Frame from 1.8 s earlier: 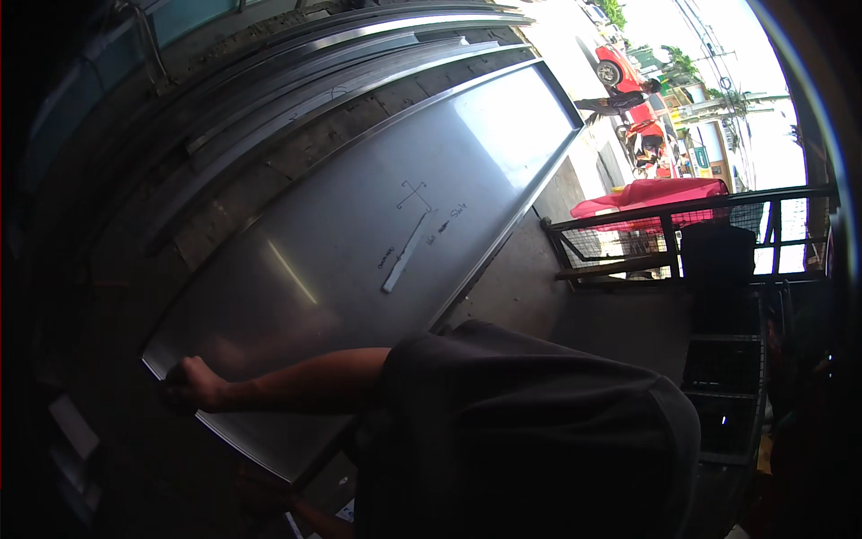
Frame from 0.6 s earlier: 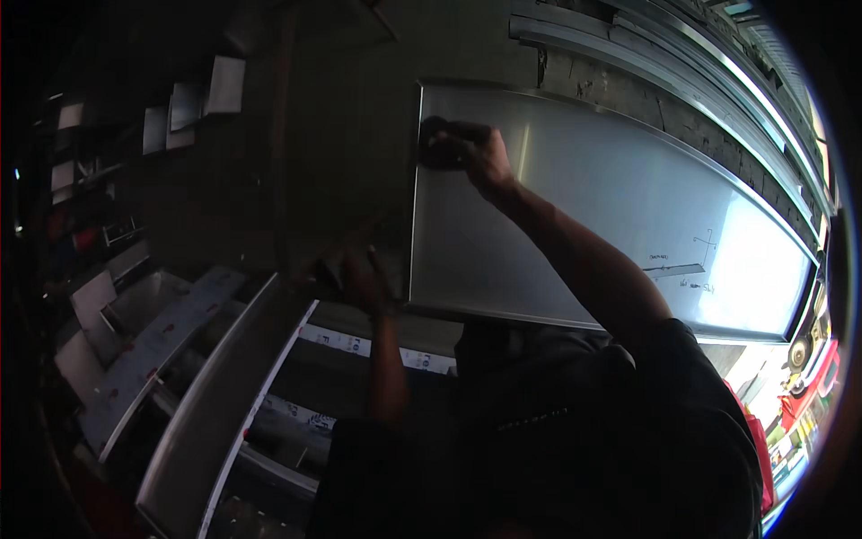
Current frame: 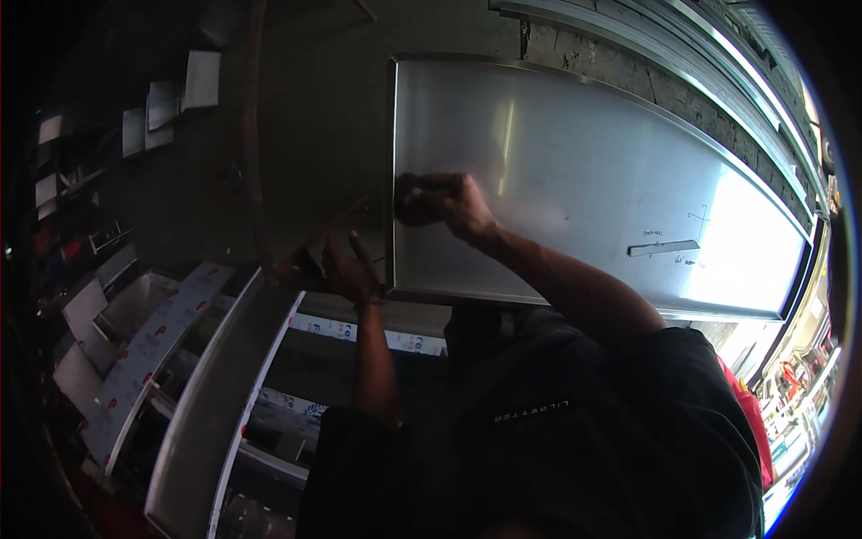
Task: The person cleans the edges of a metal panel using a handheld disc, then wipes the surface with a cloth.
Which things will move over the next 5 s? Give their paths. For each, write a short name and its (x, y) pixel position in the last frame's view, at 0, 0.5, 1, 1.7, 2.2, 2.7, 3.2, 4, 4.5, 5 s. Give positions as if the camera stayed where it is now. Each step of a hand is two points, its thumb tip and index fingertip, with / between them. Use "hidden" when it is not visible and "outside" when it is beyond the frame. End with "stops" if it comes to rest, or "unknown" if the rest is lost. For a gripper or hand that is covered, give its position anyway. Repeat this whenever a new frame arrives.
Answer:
round reddish-brown abrasive disc: (416, 199) (421, 105) (419, 120) (411, 228) (414, 211) (415, 212) (415, 261) (415, 173) (415, 138) (404, 161)
right hand: (418, 184)/(409, 179) (422, 99)/(415, 98) (419, 108)/(410, 108) (410, 212)/(403, 207) (417, 200)/(407, 196) (413, 206)/(405, 198) (410, 244)/(400, 241) (412, 171)/(403, 172) (415, 132)/(408, 132) (410, 150)/(404, 147)

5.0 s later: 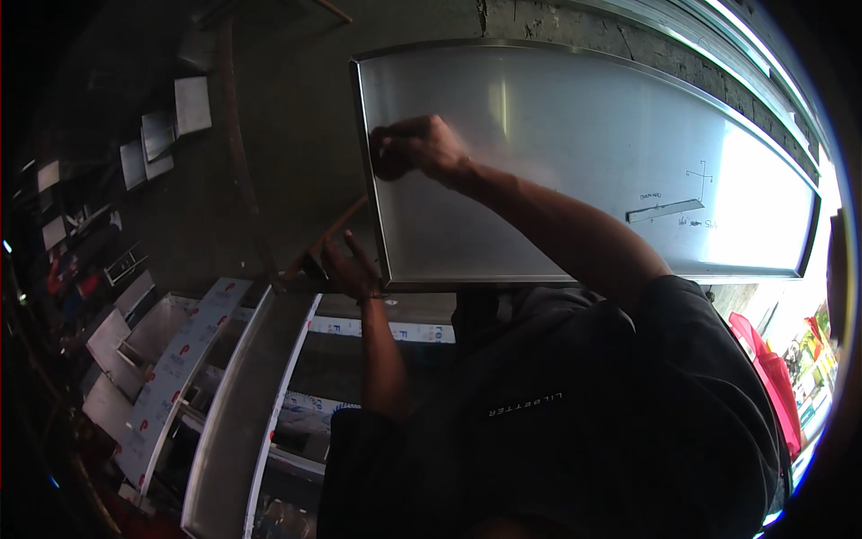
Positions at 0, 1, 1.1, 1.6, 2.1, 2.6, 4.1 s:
round reddish-brown abrasive disc: (389, 154) (381, 87) (387, 98) (387, 93) (397, 113) (387, 115) (387, 90)
right hand: (392, 142)/(387, 140) (382, 82)/(379, 84) (385, 95)/(382, 95) (387, 90)/(383, 90) (387, 105)/(384, 103) (385, 104)/(381, 102) (390, 81)/(381, 76)

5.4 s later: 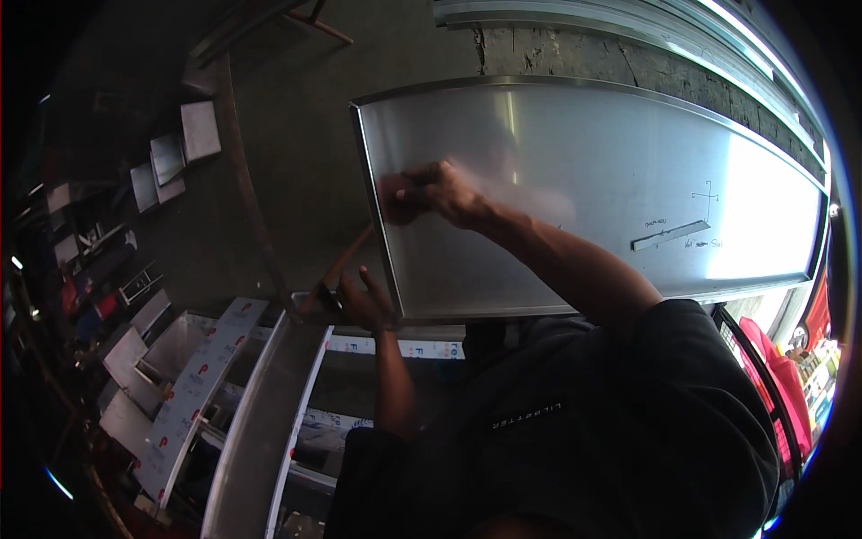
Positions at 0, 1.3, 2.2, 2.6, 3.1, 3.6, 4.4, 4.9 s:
round reddish-brown abrasive disc: (399, 198) (404, 206) (403, 183) (402, 176) (402, 190) (408, 215) (412, 225) (408, 194)
right hand: (400, 185)/(394, 177) (401, 194)/(396, 190) (404, 183)/(399, 177) (402, 174)/(397, 174) (408, 196)/(401, 195) (409, 221)/(402, 218) (410, 230)/(405, 225) (412, 201)/(408, 197)

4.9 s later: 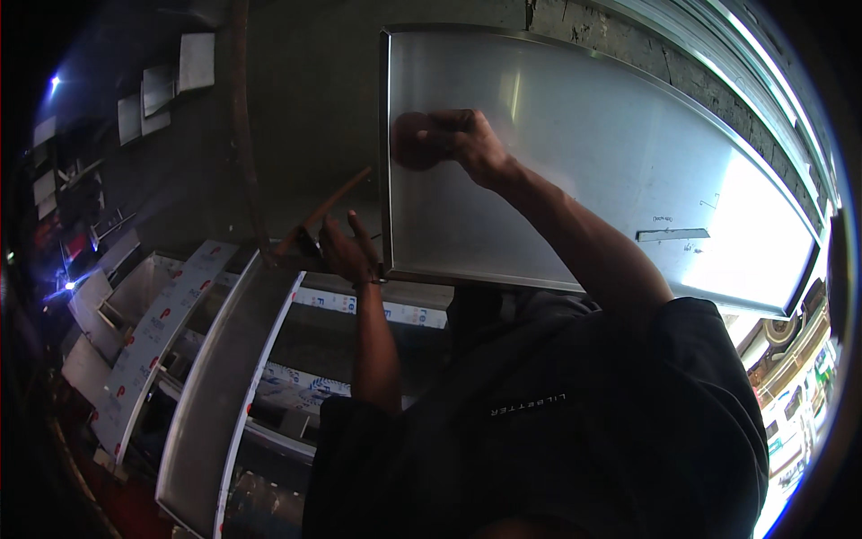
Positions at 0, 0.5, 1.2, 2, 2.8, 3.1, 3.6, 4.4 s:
round reddish-brown abrasive disc: (415, 140) (415, 132) (415, 182) (410, 133) (409, 135) (411, 228) (409, 165) (410, 153)
right hand: (420, 147)/(414, 144) (423, 143)/(415, 135) (418, 165)/(412, 163) (415, 115)/(409, 112) (413, 130)/(407, 129) (410, 222)/(405, 214) (412, 164)/(408, 157) (410, 140)/(405, 137)

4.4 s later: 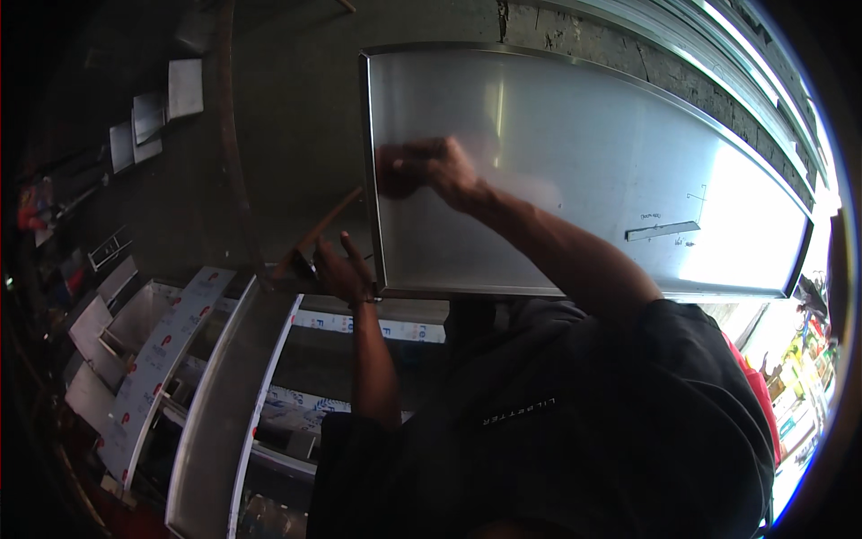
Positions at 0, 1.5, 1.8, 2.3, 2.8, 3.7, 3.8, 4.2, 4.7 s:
round reddish-brown abrasive disc: (397, 171) (401, 86) (403, 246) (396, 80) (398, 96) (392, 122) (398, 128) (395, 197) (395, 200)
right hand: (397, 158)/(391, 155) (406, 88)/(401, 83) (403, 236)/(400, 227) (408, 77)/(398, 78) (403, 96)/(394, 97) (395, 118)/(388, 122) (397, 133)/(390, 133) (394, 187)/(386, 183) (394, 184)/(389, 177)

